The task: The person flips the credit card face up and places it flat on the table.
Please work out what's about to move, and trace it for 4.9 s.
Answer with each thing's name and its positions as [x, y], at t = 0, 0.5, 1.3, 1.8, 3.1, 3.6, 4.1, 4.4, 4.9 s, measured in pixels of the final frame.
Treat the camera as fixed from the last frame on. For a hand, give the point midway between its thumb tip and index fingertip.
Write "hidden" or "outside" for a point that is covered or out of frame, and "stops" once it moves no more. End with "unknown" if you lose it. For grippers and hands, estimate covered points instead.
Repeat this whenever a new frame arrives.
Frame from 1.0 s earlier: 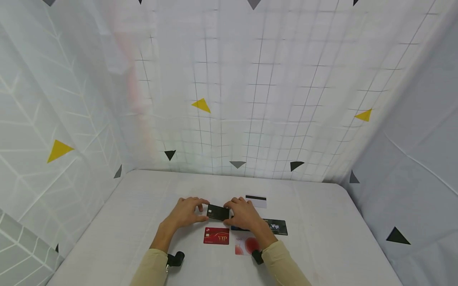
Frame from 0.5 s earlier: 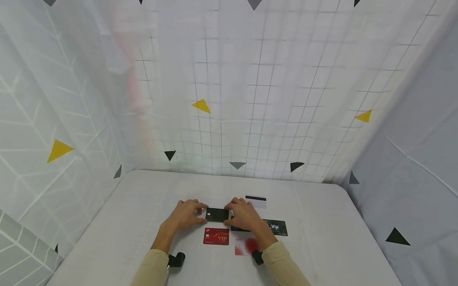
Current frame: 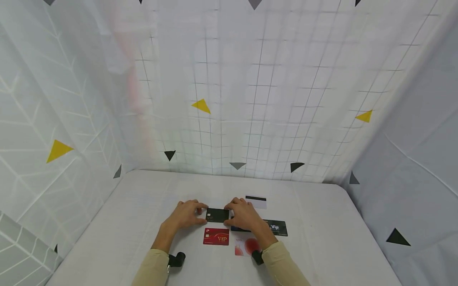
left hand: [212, 216] [212, 216] [213, 215] [229, 207] [250, 202] [250, 203] [250, 203] stops
right hand: [229, 217] [228, 216] [232, 215] [245, 209] [269, 204] [269, 205] [268, 206] [265, 207] [264, 202]

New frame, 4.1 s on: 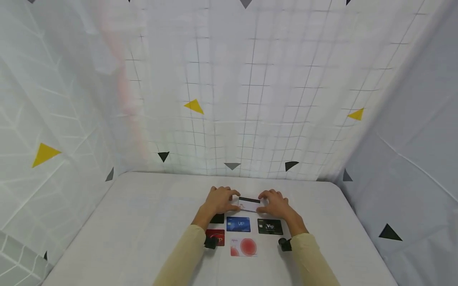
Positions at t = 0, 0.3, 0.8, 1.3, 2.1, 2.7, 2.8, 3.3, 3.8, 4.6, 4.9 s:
pale pink credit card with black stripe: [250, 204] [248, 204] [246, 201] [246, 198] [246, 195] [246, 194] [245, 195] [244, 198] stops
right hand: [263, 206] [261, 207] [259, 202] [257, 196] [254, 194] [249, 193] [248, 194] [245, 199] [245, 200] [251, 200] [254, 202]

